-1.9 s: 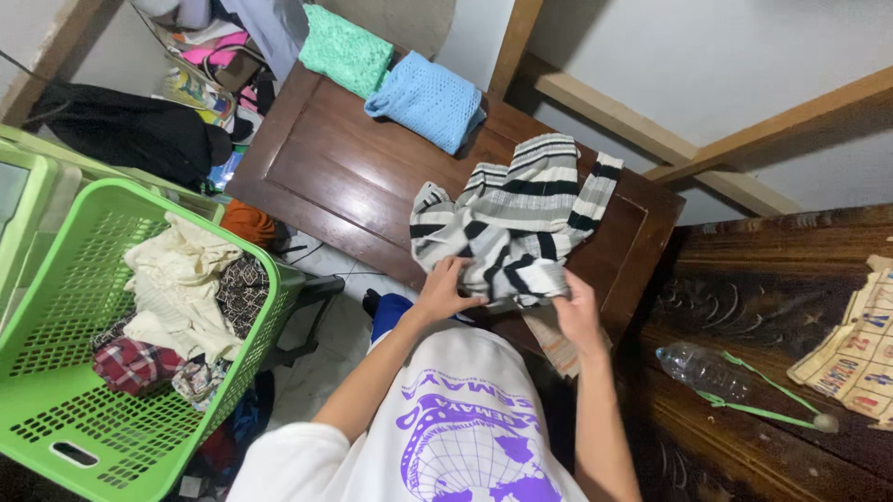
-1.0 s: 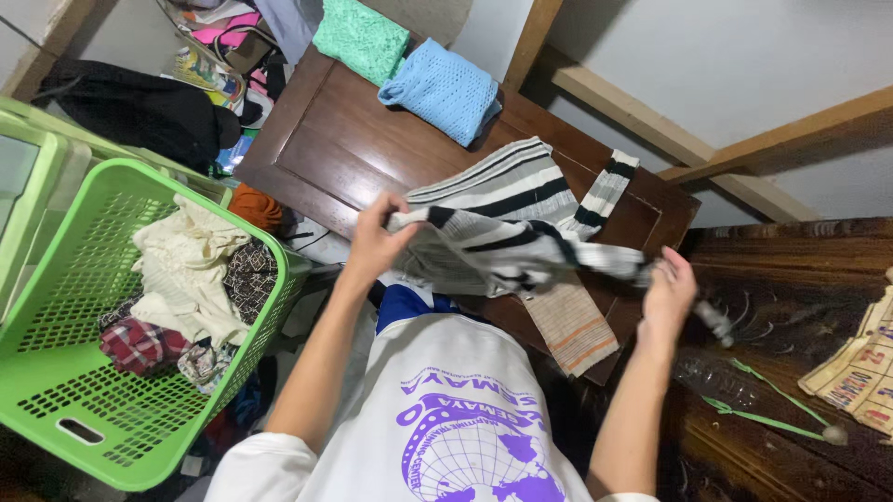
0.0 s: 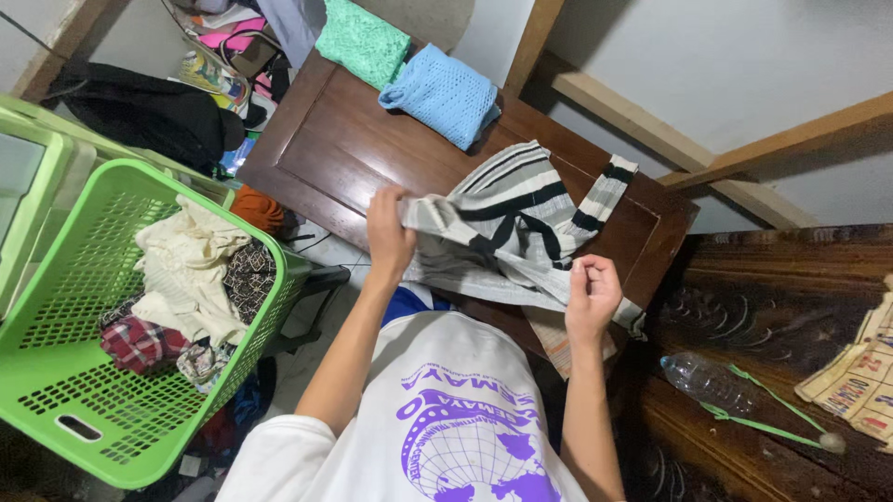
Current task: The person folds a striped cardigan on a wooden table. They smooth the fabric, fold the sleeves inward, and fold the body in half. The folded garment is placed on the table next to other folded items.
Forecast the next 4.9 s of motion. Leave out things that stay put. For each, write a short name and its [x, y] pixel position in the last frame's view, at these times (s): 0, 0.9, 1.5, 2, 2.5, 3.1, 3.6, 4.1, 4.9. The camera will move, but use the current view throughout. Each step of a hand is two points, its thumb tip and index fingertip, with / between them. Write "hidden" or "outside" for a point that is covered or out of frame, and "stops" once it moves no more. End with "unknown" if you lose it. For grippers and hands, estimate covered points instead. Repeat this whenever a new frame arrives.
gray, black and white striped cardigan: [513, 233] [475, 223] [488, 237] [470, 245] [476, 220] [455, 235] [471, 241] [472, 230] [489, 226]
left hand: [410, 215]/[405, 192] [325, 170]/[320, 144] [275, 192]/[264, 163] [276, 219]/[287, 199] [315, 255]/[311, 252] [241, 237]/[255, 230] [267, 265]/[282, 257] [301, 258]/[310, 252] [416, 258]/[404, 246]
right hand: [577, 265]/[580, 263] [517, 309]/[529, 291] [602, 292]/[588, 280] [640, 249]/[633, 247] [510, 273]/[546, 245] [607, 250]/[600, 245] [695, 218]/[685, 199] [645, 219]/[632, 199] [546, 243]/[547, 239]

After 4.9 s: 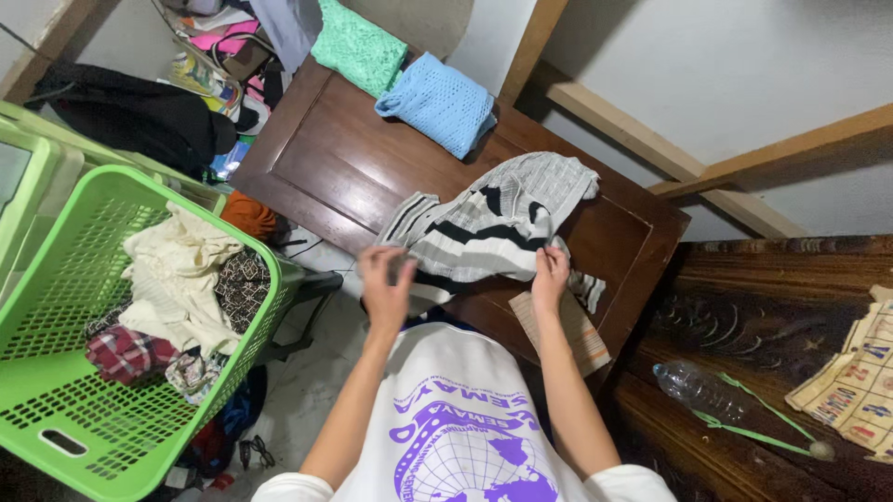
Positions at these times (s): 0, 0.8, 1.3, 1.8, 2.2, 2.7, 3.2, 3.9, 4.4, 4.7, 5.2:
gray, black and white striped cardigan: [486, 233] [499, 240] [502, 246] [491, 245] [484, 250] [445, 245] [447, 242] [447, 236] [451, 230] [456, 225] [431, 220]
left hand: [412, 265]/[400, 253] [454, 257]/[452, 267] [492, 289]/[492, 274] [465, 258]/[474, 247] [430, 226]/[433, 224] [381, 185]/[386, 178] [363, 211]/[355, 193] [503, 306]/[482, 300] [493, 282]/[495, 282] [470, 276]/[475, 279] [371, 232]/[374, 221]
right hand: [542, 250]/[542, 247] [535, 270]/[529, 265] [506, 268]/[505, 265] [469, 293]/[473, 278] [535, 260]/[536, 254] [505, 307]/[507, 296] [542, 289]/[543, 280] [506, 306]/[504, 301] [507, 302]/[510, 297] [480, 301]/[487, 293] [514, 264]/[521, 262]

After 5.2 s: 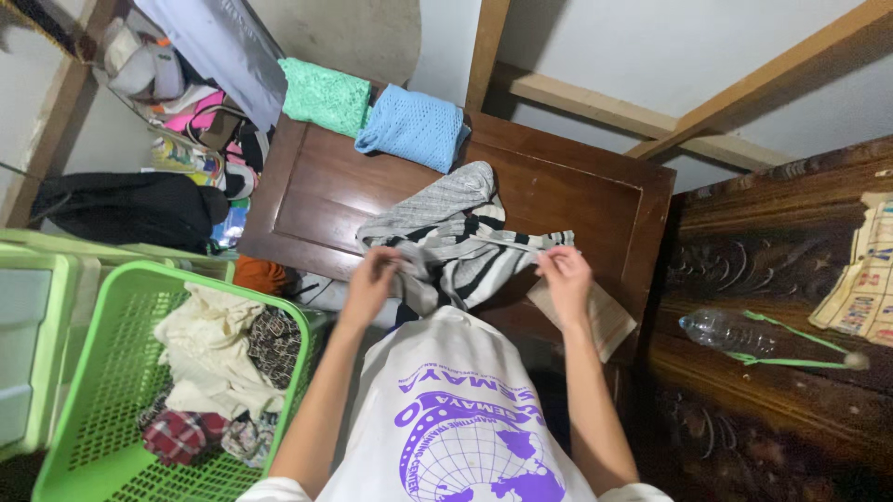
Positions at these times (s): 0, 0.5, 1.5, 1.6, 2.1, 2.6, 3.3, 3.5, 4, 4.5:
gray, black and white striped cardigan: [449, 240] [425, 243] [417, 228] [401, 202] [427, 253] [428, 251] [428, 232] [428, 228] [422, 228] [420, 225]
left hand: [396, 266]/[396, 256] [297, 240]/[287, 221] [283, 207]/[289, 207] [226, 189]/[242, 199] [274, 263]/[289, 268] [308, 260]/[318, 259] [419, 273]/[424, 280] [428, 276]/[423, 274] [417, 265]/[419, 270] [425, 274]/[430, 275]
right hand: [538, 260]/[544, 256] [573, 267]/[577, 267] [593, 150]/[585, 155] [613, 145]/[602, 152] [578, 259]/[570, 261] [560, 245]/[557, 250] [476, 268]/[480, 266] [463, 275]/[461, 268] [450, 277]/[454, 271] [434, 280]/[434, 275]

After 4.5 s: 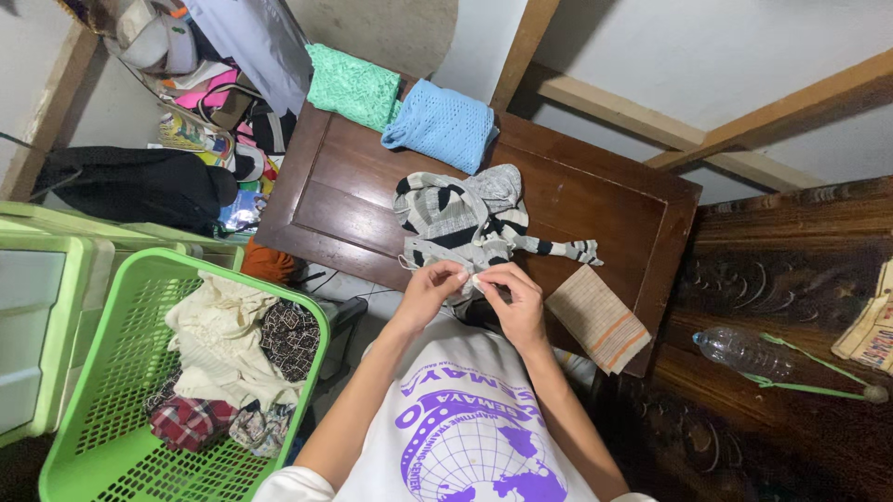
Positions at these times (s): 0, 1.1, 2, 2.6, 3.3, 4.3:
left hand: [464, 275]/[467, 276] [470, 285]/[469, 278] [473, 289]/[472, 286] [474, 297]/[474, 298] [467, 283]/[470, 286] [462, 286]/[453, 283]
right hand: [480, 284]/[481, 279] [482, 286]/[484, 282] [483, 288]/[487, 288] [477, 303]/[483, 297] [483, 279]/[490, 276] [480, 297]/[475, 281]

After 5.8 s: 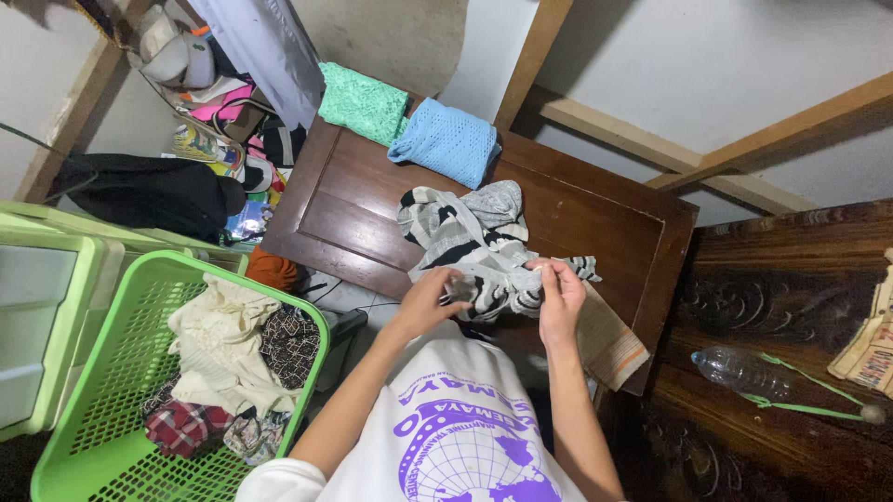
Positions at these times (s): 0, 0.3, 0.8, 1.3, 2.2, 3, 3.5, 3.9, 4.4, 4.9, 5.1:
gray, black and white striped cardigan: [472, 251] [476, 250] [505, 239] [498, 255] [426, 236] [417, 236] [418, 224] stops
left hand: [467, 306]/[460, 278] [481, 293]/[477, 286] [498, 269]/[493, 260] [472, 301]/[471, 290] [375, 263]/[374, 252] [384, 280]/[375, 269] [383, 272]/[373, 261] [375, 274]/[371, 262] [362, 279]/[365, 267] [360, 283]/[359, 276] [358, 283]/[357, 276]
right hand: [545, 268]/[536, 268] [559, 266]/[550, 267] [600, 253]/[599, 244] [574, 278]/[571, 272] [412, 281]/[410, 271] [384, 286]/[381, 274] [382, 276]/[382, 267] [378, 274]/[381, 261] [372, 283]/[372, 271] [377, 285]/[383, 278] [378, 281]/[385, 277]

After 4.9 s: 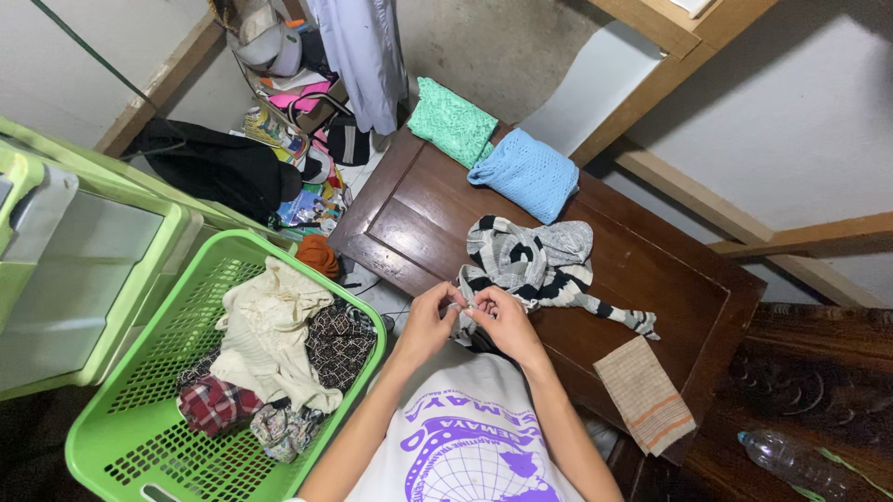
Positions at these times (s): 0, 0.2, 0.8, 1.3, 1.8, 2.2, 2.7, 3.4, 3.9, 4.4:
gray, black and white striped cardigan: [526, 265] [526, 266] [523, 271] [549, 283] [580, 297] [587, 300] [578, 299] [593, 303] [578, 309] [594, 309]
left hand: [457, 309]/[458, 302] [454, 308]/[455, 301] [463, 303]/[472, 299] [536, 345]/[553, 342] [592, 352]/[592, 354] [608, 361]/[602, 357] [583, 351]/[579, 344] [589, 335]/[577, 330] [596, 353]/[580, 346] [536, 352]/[513, 346]
right hand: [467, 313]/[474, 307] [468, 309]/[475, 307] [483, 310]/[492, 312] [560, 350]/[567, 355] [622, 361]/[628, 360] [610, 357]/[611, 354] [609, 343]/[601, 326] [630, 359]/[620, 342] [599, 377]/[588, 369] [661, 332]/[666, 323]

